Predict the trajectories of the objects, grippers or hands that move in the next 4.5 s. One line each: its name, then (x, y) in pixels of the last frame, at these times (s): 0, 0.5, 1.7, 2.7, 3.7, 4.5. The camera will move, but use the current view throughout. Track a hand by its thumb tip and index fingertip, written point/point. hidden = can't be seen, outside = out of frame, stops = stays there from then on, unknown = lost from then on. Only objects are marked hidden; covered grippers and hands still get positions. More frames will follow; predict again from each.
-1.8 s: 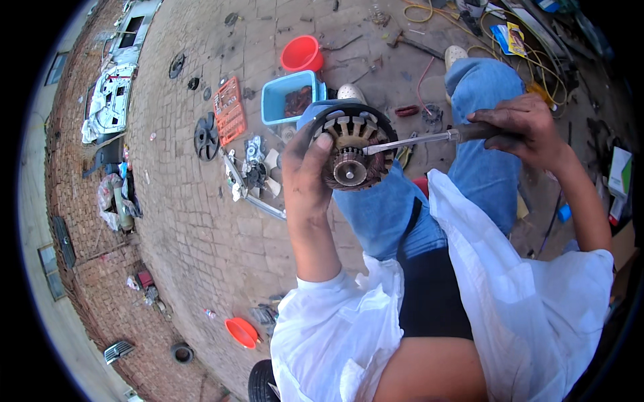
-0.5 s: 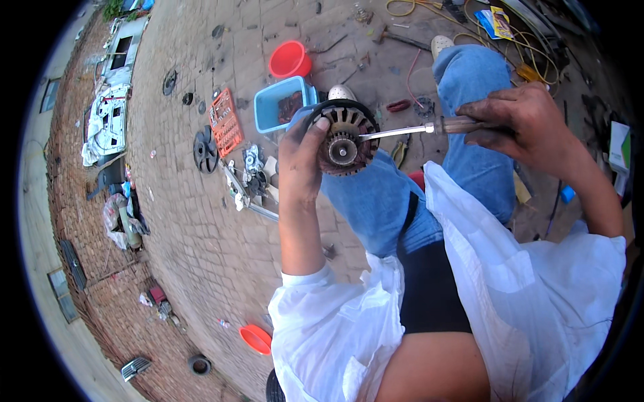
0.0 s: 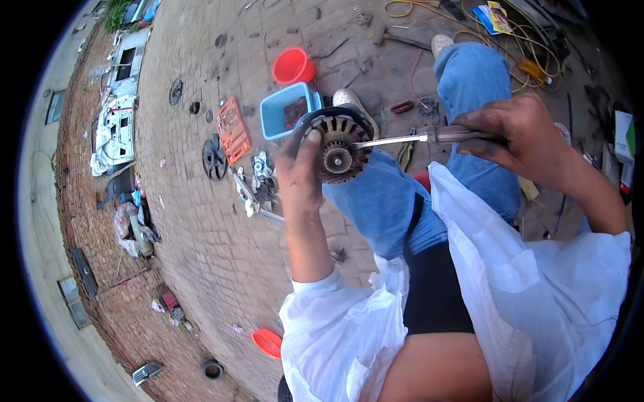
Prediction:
round motor rotor with black rim: (337, 146) (340, 151) (340, 155) (337, 145) (342, 155) (357, 144)
flathead screwdriver with dark handle: (431, 136) (431, 140) (437, 150) (436, 143) (432, 142) (451, 180)
left hand: (313, 135)/(319, 120) (306, 136)/(324, 126) (299, 144)/(316, 131) (294, 138)/(309, 117) (310, 143)/(326, 131) (319, 128)/(345, 119)
right hand: (478, 155)/(469, 127) (474, 152)/(470, 130) (482, 167)/(478, 136) (481, 168)/(478, 129) (467, 154)/(463, 131) (478, 177)/(467, 160)

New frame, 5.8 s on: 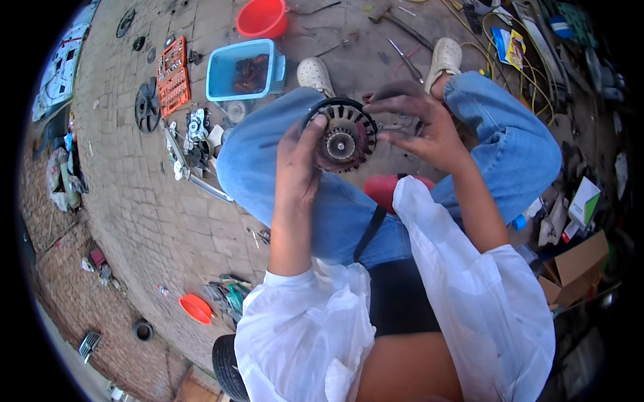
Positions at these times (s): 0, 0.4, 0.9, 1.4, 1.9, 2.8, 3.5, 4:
round motor rotor with black rim: (341, 136) (375, 180) (371, 168) (383, 104) (386, 64) (347, 30) hidden hidden
bundle of reddish copper wire: (378, 99) (378, 99) (378, 99) (378, 99) (382, 96) (387, 92) (460, 104) (500, 194)
left hand: (320, 119)/(330, 114) (338, 137)/(354, 134) (341, 133)/(348, 128) (362, 135)/(361, 107) (348, 109)/(351, 110) (315, 46)/(337, 56) (455, 163)/(466, 170) (460, 225)/(457, 220)
right hand: (385, 134)/(377, 105) (398, 143)/(404, 131) (421, 165)/(421, 166) (361, 109)/(360, 113) (364, 85)/(362, 89) (386, 99)/(394, 89) (482, 122)/(446, 93) (500, 240)/(491, 188)

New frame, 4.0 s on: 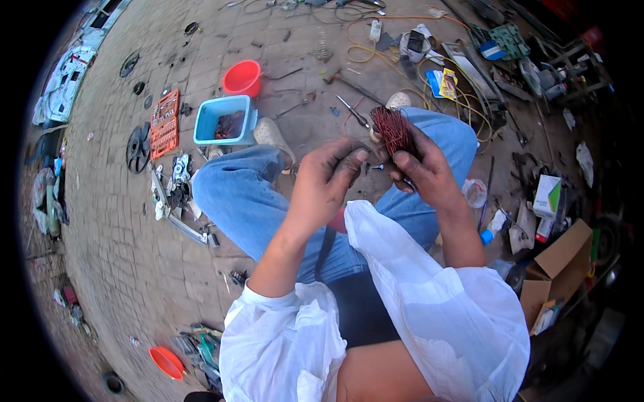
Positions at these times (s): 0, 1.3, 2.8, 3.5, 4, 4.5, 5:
bundle of reddish copper wire: (393, 134) (396, 123) (384, 127) (374, 186) (344, 184) (366, 149) (357, 185)
left hand: (363, 153)/(366, 159) (358, 164)/(359, 173) (360, 160)/(361, 168) (329, 176)/(333, 174) (359, 148)/(350, 150) (356, 187)/(355, 199) (342, 150)/(337, 155)
right hand: (398, 154)/(384, 131) (384, 153)/(393, 106) (376, 151)/(380, 116) (377, 201)/(365, 152) (342, 194)/(340, 178) (378, 140)/(361, 159) (359, 195)/(357, 154)

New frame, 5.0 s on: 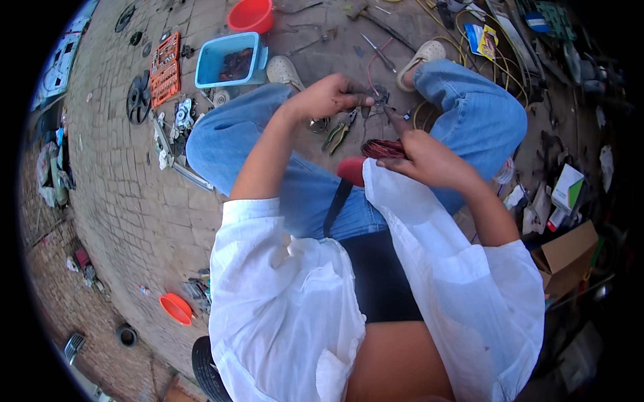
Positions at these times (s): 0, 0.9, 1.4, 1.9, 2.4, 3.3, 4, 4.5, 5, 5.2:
round motor rotor with black rim: (318, 124) (318, 124) (353, 115) (332, 104) (311, 94) (311, 94) (311, 94) (311, 94) (323, 88) (314, 100)
bundle of reddish copper wire: (384, 150) (424, 103) (478, 180) (392, 131) (398, 107) (399, 111) (386, 117) (374, 76) (397, 51) (447, 28)
left hand: (370, 104)/(362, 108) (357, 126)/(362, 130) (389, 81)/(394, 79) (390, 71)/(385, 73) (372, 123)/(372, 126) (378, 119)/(381, 116) (368, 118)/(368, 113) (365, 122)/(354, 118) (385, 86)/(368, 66) (407, 90)/(409, 82)
right hand: (386, 162)/(388, 113) (443, 108)/(411, 99) (497, 187)/(461, 105) (384, 126)/(398, 142) (411, 100)/(387, 112) (408, 103)/(394, 108) (382, 108)/(397, 122) (388, 68)/(372, 81) (417, 39)/(394, 59) (465, 23)/(429, 28)

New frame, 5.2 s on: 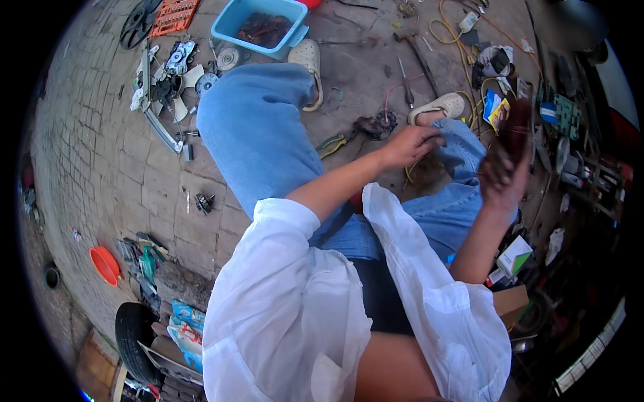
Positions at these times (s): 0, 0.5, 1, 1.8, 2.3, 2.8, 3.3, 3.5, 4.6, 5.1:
round motor rotor with black rim: (369, 127) (420, 169) (421, 112) hidden hidden hidden (385, 125) (408, 139) (341, 119) (337, 141)
bundle of reddish copper wire: (516, 131) (594, 198) (539, 216) (492, 152) (498, 110) (463, 104) (519, 145) (544, 148) (504, 121) (439, 114)
left hand: (439, 145)/(440, 137) (502, 99)/(494, 94) (516, 69)/(497, 66) (463, 123)/(454, 120) (449, 130)/(447, 124) (451, 113)/(454, 108) (461, 90)/(444, 87) (478, 105)/(462, 98) (451, 116)/(430, 114) (431, 105)/(430, 106)
right hand: (531, 137)/(503, 121) (613, 191)/(612, 176) (562, 217)/(545, 182) (506, 137)/(483, 136) (509, 115)/(491, 110) (484, 108)/(462, 108) (532, 146)/(504, 130) (547, 152)/(521, 121) (520, 123)/(490, 119) (454, 106)/(437, 112)

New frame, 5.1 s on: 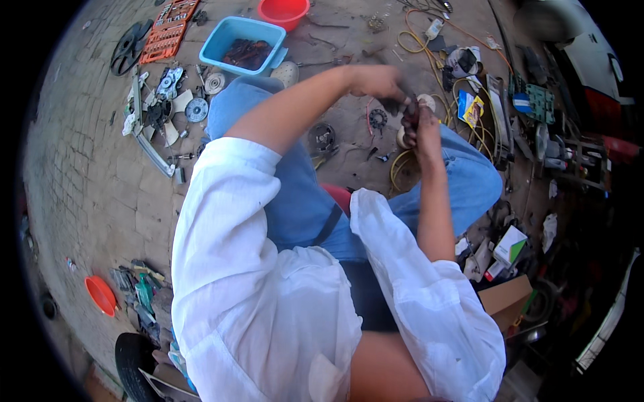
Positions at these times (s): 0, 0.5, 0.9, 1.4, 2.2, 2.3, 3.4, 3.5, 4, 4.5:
round motor rotor with black rim: (321, 138) (337, 131) (376, 93) (352, 101) (371, 118) (371, 121) (369, 118) (357, 114) (348, 119) (359, 117)
bundle of reddish copper wire: (412, 113) (487, 91) (563, 132) (547, 102) (463, 83) (498, 98) (476, 152) (436, 149) (463, 97) (440, 196)
left hand: (403, 104)/(403, 106) (403, 115)/(396, 115) (438, 87)/(428, 94) (430, 63)/(418, 71) (451, 126)/(451, 124) (440, 129)/(433, 132) (437, 74)/(424, 73) (438, 83)/(424, 78) (385, 128)/(377, 121) (408, 102)/(401, 100)
right hand: (424, 103)/(410, 111) (509, 96)/(478, 91) (580, 134)/(557, 120) (560, 114)/(532, 94) (480, 91)/(461, 92) (510, 103)/(487, 95) (496, 128)/(476, 136) (458, 130)/(459, 135) (483, 100)/(451, 99) (455, 170)/(441, 173)

